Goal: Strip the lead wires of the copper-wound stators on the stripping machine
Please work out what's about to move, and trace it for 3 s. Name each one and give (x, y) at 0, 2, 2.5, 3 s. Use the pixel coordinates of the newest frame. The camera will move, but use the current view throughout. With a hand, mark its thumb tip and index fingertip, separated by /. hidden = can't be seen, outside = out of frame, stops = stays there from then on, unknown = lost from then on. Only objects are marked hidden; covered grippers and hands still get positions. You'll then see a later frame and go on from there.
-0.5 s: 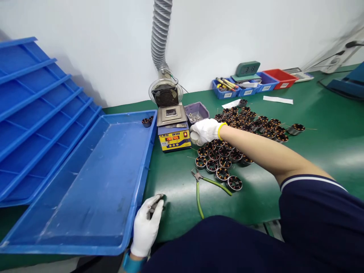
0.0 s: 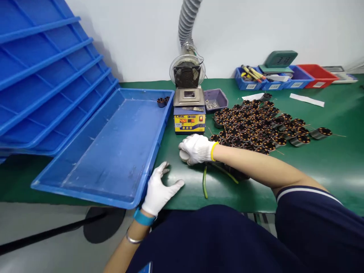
copper-wound stator: hidden (246, 204) (222, 208) (192, 178)
left hand: (180, 180)/(167, 162) (233, 191)/(235, 183) (222, 191)/(224, 199) (182, 153)/(189, 170)
right hand: (190, 162)/(185, 150) (256, 227)/(253, 215) (227, 195)/(223, 193) (198, 172)/(195, 171)

